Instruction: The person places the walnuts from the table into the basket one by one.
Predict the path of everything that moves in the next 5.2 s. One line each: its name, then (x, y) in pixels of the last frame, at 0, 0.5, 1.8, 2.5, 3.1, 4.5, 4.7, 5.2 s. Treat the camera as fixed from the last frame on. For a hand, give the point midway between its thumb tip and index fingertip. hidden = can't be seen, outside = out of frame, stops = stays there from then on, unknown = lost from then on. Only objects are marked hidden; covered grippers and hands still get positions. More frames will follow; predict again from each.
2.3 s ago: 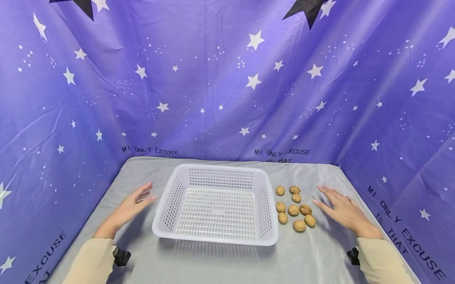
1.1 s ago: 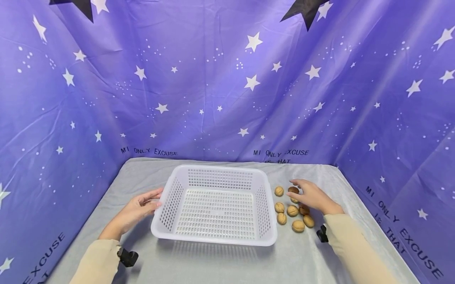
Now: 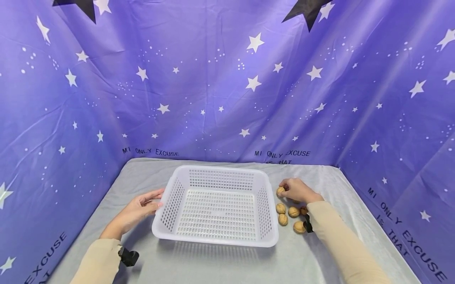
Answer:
brown walnut: (281, 192) (279, 173) (204, 188) (198, 193) stops
right hand: (283, 191) (281, 174) (204, 191) (197, 195) (199, 180) (290, 173) (297, 181) (298, 191)

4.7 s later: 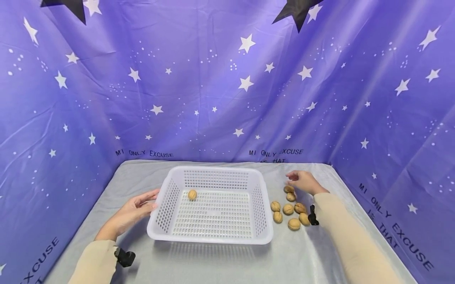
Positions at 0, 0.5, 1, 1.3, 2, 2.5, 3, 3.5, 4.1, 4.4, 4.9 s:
brown walnut: (289, 189) (288, 189) (288, 181) (287, 173) (260, 162) (226, 171) (209, 185) (206, 194) stops
right hand: (291, 179) (291, 189) (291, 180) (290, 172) (261, 162) (228, 172) (210, 187) (207, 195) (205, 194) (208, 187) (225, 176)

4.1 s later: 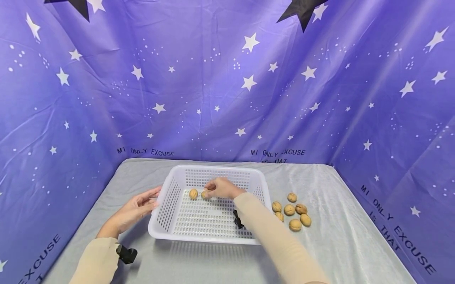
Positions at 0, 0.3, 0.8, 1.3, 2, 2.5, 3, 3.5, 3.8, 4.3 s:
brown walnut: (291, 197) (291, 197) (291, 197) (291, 197) (291, 197) (292, 197) (289, 187) (277, 175) (263, 171) (235, 174)
right hand: (206, 193) (209, 186) (227, 176) (262, 171) (293, 193) (295, 197) (292, 186) (280, 175) (265, 172) (236, 175)

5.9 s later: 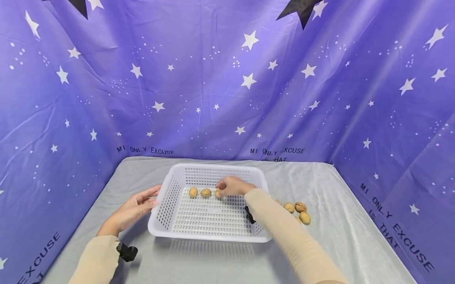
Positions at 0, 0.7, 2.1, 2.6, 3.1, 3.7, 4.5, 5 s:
darker brown walnut: (301, 207) (301, 207) (301, 207) (300, 206) (299, 197) (279, 178) (239, 176) (230, 184)
right hand: (219, 193) (224, 180) (291, 192) (302, 208) (301, 197) (281, 178) (239, 177) (230, 186)

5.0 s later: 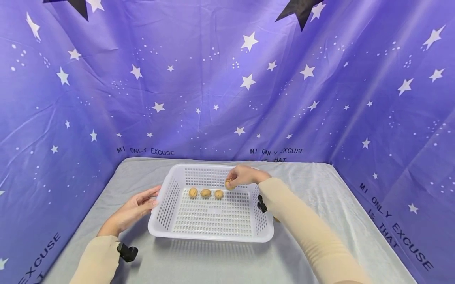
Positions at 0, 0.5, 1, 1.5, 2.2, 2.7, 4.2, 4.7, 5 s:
brown walnut: (275, 205) (275, 205) (275, 205) (275, 205) (275, 205) (275, 205) (276, 204) (278, 195) (279, 183)
right hand: (229, 186) (230, 194) (231, 194) (231, 192) (244, 176) (267, 173) (277, 205) (280, 193) (280, 182)

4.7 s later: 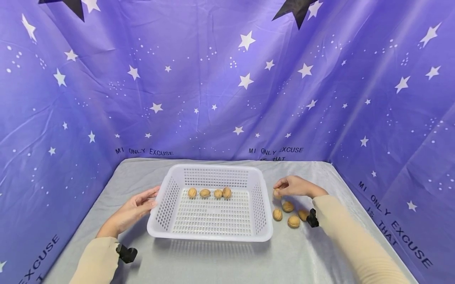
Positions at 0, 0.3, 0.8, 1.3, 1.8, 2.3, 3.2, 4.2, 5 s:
brown walnut: (277, 194) (278, 182) (263, 174) (228, 181) (200, 196) (187, 206) stops
right hand: (279, 193) (279, 181) (263, 173) (227, 182) (200, 197) (187, 206) (189, 203) (218, 182) (268, 180)

